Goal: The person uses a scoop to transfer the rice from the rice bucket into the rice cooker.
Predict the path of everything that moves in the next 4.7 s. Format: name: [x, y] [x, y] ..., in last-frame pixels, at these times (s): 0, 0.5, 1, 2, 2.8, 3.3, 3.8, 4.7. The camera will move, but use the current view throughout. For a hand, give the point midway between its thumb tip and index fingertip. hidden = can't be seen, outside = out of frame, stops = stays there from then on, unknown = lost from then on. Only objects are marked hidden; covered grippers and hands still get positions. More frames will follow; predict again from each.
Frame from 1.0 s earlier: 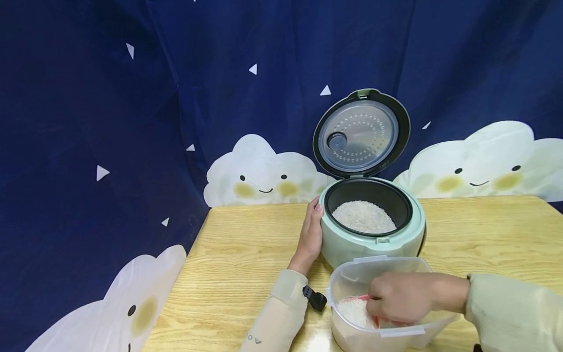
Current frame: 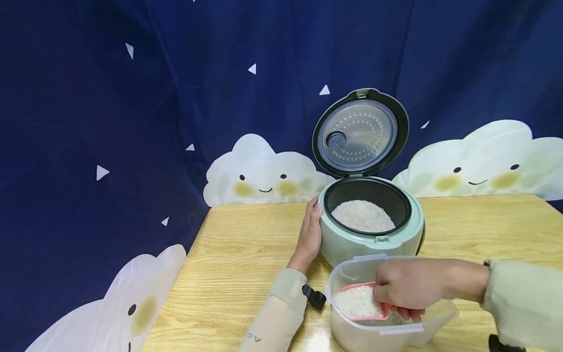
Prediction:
pink plastic scoop: [366, 301] [367, 297] [372, 292] [392, 278] [396, 238] [403, 211] [400, 196] [394, 192]
right hand: [387, 307] [389, 301] [397, 296] [418, 283] [424, 247] [430, 219] [422, 205] [412, 197]

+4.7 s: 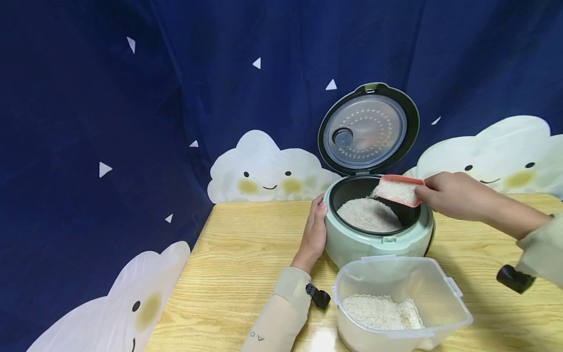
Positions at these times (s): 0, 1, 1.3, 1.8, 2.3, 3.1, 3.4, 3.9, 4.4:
pink plastic scoop: [403, 191] [399, 185] [400, 182] [398, 180] [397, 183] [391, 201] [390, 209] [398, 235] [389, 284]
right hand: [421, 197] [420, 191] [423, 190] [422, 190] [420, 194] [414, 213] [412, 225] [420, 254] [406, 287]

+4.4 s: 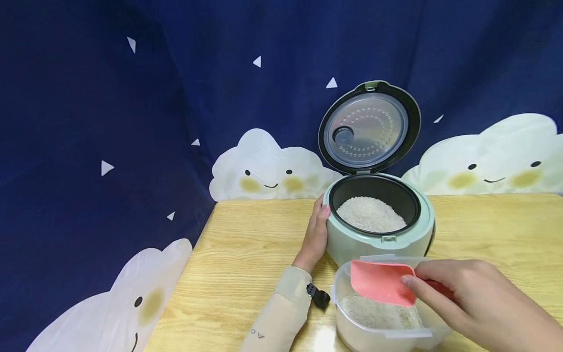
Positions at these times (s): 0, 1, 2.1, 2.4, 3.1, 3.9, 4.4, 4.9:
pink plastic scoop: [387, 284] [375, 305] [379, 310] [377, 310] [370, 313] [365, 309] stops
right hand: [404, 287] [393, 308] [392, 308] [387, 308] [384, 317] [377, 317] stops

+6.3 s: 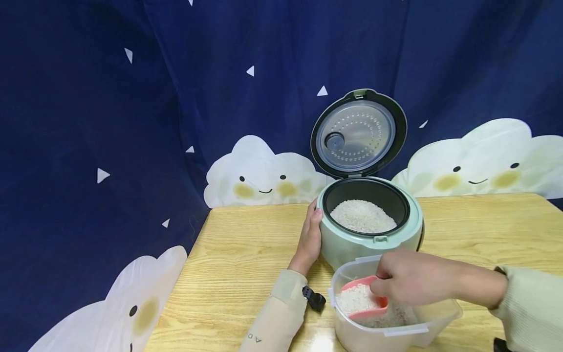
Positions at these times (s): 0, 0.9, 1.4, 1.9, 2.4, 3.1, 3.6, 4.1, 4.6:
pink plastic scoop: [365, 298] [388, 277] [405, 239] [413, 200] [409, 195] [404, 186] [394, 193] [412, 185] [442, 210]
right hand: [386, 294] [411, 277] [428, 243] [433, 204] unknown

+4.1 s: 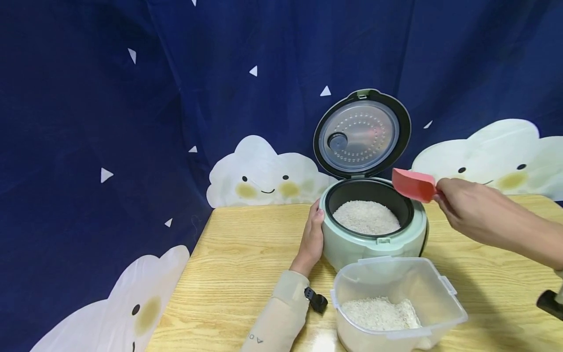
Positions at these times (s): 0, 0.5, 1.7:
pink plastic scoop: [416, 186] [447, 211] [436, 252]
right hand: [441, 199] [471, 233] [452, 270]

